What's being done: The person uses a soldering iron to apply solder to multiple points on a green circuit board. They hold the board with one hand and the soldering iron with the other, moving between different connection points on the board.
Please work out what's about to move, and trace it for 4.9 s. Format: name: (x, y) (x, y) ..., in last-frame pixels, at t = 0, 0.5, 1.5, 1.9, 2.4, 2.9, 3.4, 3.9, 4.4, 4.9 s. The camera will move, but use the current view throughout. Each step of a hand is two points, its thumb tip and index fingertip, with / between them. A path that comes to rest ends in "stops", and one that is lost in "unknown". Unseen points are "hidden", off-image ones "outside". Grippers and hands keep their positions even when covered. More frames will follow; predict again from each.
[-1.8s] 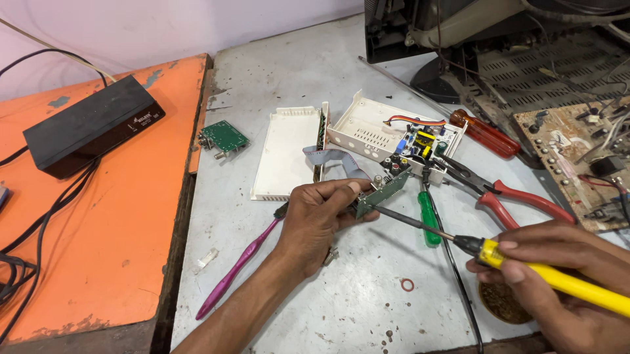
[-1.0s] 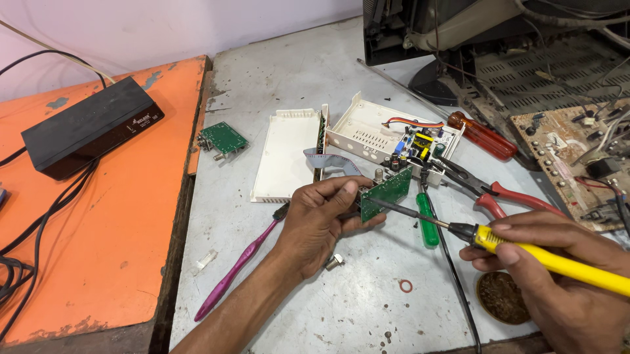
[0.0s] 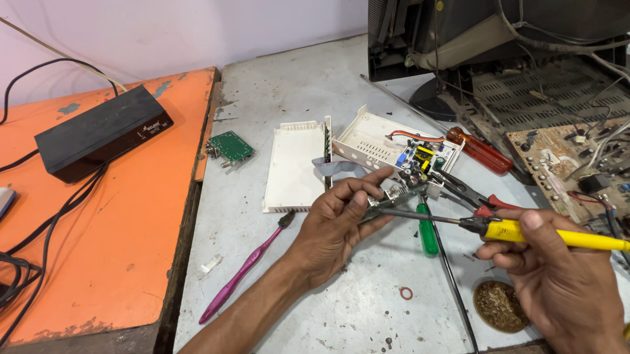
yellow soldering iron: (504, 230) (508, 225) (491, 298) (488, 298) (494, 305) (492, 301) (491, 302) (489, 302) (484, 306) (484, 306)
green circuit board with ribbon cable: (390, 201) (386, 201) (369, 229) (369, 236) (372, 239) (371, 242) stops
white plastic case lid: (296, 167) (296, 167) (289, 172) (283, 176) (283, 181) (288, 189) stops
left hand: (368, 195)/(381, 196) (367, 190)/(381, 185) (365, 193)/(371, 214) (368, 202)/(374, 222) (370, 203)/(394, 220) (366, 203)/(394, 222) (364, 203)/(393, 224) stops
right hand: (532, 213)/(500, 216) (540, 214)/(510, 211) (502, 309)/(507, 290) (496, 307)/(502, 289) (504, 313)/(498, 288) (510, 307)/(503, 288) (510, 307)/(500, 290) (506, 310)/(503, 292) (499, 315)/(503, 297) (502, 317)/(501, 298)

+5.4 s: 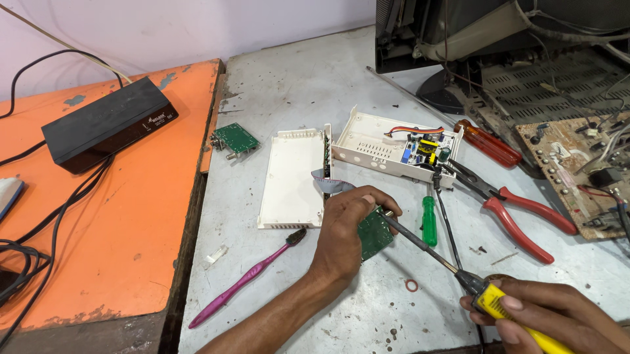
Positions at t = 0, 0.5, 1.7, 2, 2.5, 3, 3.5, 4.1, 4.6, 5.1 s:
yellow soldering iron: (490, 301) (490, 300) (499, 294) (503, 288) (513, 275) (516, 271) (520, 253) (517, 267) (513, 279) (483, 310)
left hand: (367, 200)/(397, 216) (365, 202)/(396, 216) (356, 177)/(377, 201) (349, 178)/(377, 202) (350, 177)/(376, 201) (352, 176)/(377, 201) stops
right hand: (509, 312)/(508, 292) (506, 310)/(504, 292) (515, 302)/(515, 289) (527, 296)/(516, 278) (555, 275)/(534, 264) (567, 271)/(537, 263) (568, 241)/(528, 246) (546, 274)/(531, 260) (542, 289)/(526, 268) (499, 330)/(480, 300)

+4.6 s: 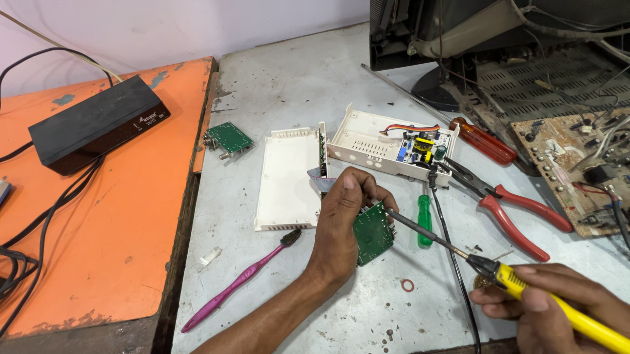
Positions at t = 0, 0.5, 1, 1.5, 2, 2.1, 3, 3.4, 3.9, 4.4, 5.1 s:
yellow soldering iron: (509, 279) (479, 309) (484, 305) (482, 305) (480, 305) (480, 305) (480, 309) stops
left hand: (346, 175)/(373, 199) (347, 177)/(376, 200) (344, 179)/(371, 205) (348, 180)/(367, 206) (350, 179)/(367, 207) (349, 179)/(367, 206) (361, 190)/(369, 213) (363, 191)/(374, 216) (368, 193)/(380, 219) (370, 196)/(378, 221) (373, 198)/(373, 217)
right hand: (538, 289)/(521, 268) (495, 328)/(477, 299) (496, 340)/(488, 296) (493, 339)/(485, 297) (492, 342)/(480, 300) (492, 342)/(481, 300) (504, 344)/(482, 310) (494, 345)/(483, 309) stops

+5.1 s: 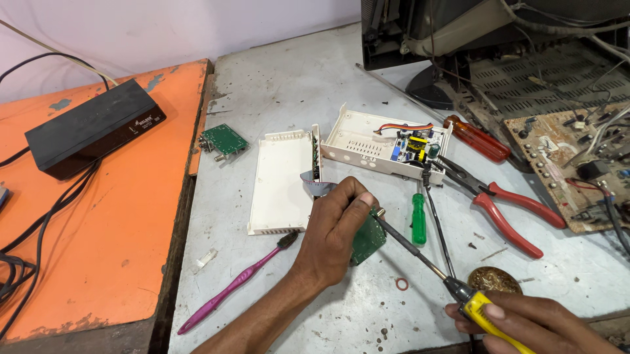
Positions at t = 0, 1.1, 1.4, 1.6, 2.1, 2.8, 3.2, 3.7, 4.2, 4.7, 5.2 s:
yellow soldering iron: (476, 307) (493, 306) (491, 306) (489, 304) (487, 303) (484, 306) (483, 307) (480, 305) (502, 285) (511, 273) (502, 288)
left hand: (366, 197)/(368, 216) (357, 191)/(397, 204) (356, 190)/(404, 202) (360, 190)/(402, 190) (362, 195)/(401, 185) (367, 200)/(401, 195) (362, 201)/(397, 187) (359, 204)/(390, 181) (359, 185)/(372, 201) stops
right hand: (489, 339)/(482, 306) (508, 327)/(494, 299) (509, 327)/(498, 303) (505, 327)/(495, 301) (501, 322)/(496, 300) (499, 327)/(493, 302) (497, 328)/(493, 304) (494, 331)/(488, 305) (542, 290)/(520, 269) (557, 274)/(531, 260) (536, 295)/(519, 273)

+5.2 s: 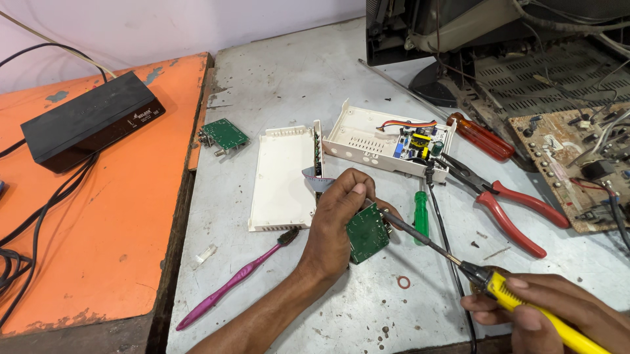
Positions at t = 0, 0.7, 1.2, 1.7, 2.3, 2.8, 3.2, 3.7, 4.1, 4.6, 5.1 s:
yellow soldering iron: (500, 288) (493, 290) (484, 293) (494, 295) (490, 301) (484, 302) (496, 301) (492, 300) (487, 302) (488, 302) (500, 303)
left hand: (359, 180)/(372, 199) (355, 183)/(370, 203) (354, 184)/(363, 206) (353, 184)/(365, 202) (351, 193)/(363, 203) (357, 191)/(366, 211) (362, 191)/(370, 206) (362, 195)/(373, 205) (361, 196)/(369, 211) (361, 201)/(371, 203) (362, 197)/(379, 203)
right hand: (534, 295)/(518, 273) (518, 298)/(509, 276) (504, 301)/(501, 279) (513, 304)/(504, 281) (509, 312)/(495, 282) (501, 317)/(503, 290) (513, 318)/(499, 286) (501, 322)/(486, 291) (499, 325)/(492, 298) (499, 324)/(490, 295) (524, 312)/(509, 289)

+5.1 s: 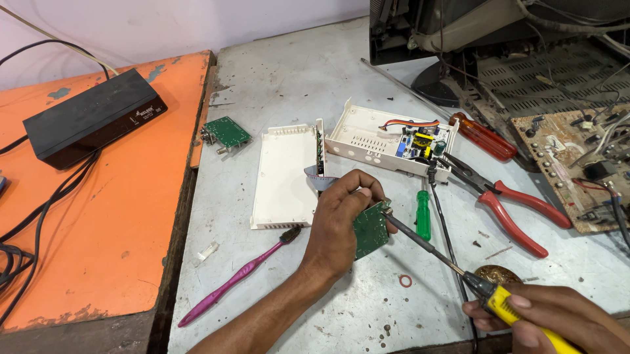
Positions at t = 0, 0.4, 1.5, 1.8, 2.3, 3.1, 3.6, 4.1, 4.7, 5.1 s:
yellow soldering iron: (500, 301) (512, 281) (521, 263) (522, 257) (522, 259) (517, 279) (514, 284) (494, 303) stops
left hand: (364, 196)/(381, 202) (362, 192)/(384, 198) (368, 197)/(396, 196) (371, 200)/(397, 199) (370, 202)/(398, 201) (369, 202)/(383, 197) (370, 200)/(382, 197) (368, 197)/(384, 194) (369, 195)/(388, 197) (369, 196)/(390, 198)
right hand: (524, 310)/(510, 287) (555, 295)/(536, 271) (591, 263)/(533, 256) (598, 261)/(533, 256) (600, 260)/(533, 257) (574, 284)/(540, 269) (567, 298)/(540, 268) (504, 326)/(491, 294) (505, 323)/(496, 292) (505, 317)/(498, 290)

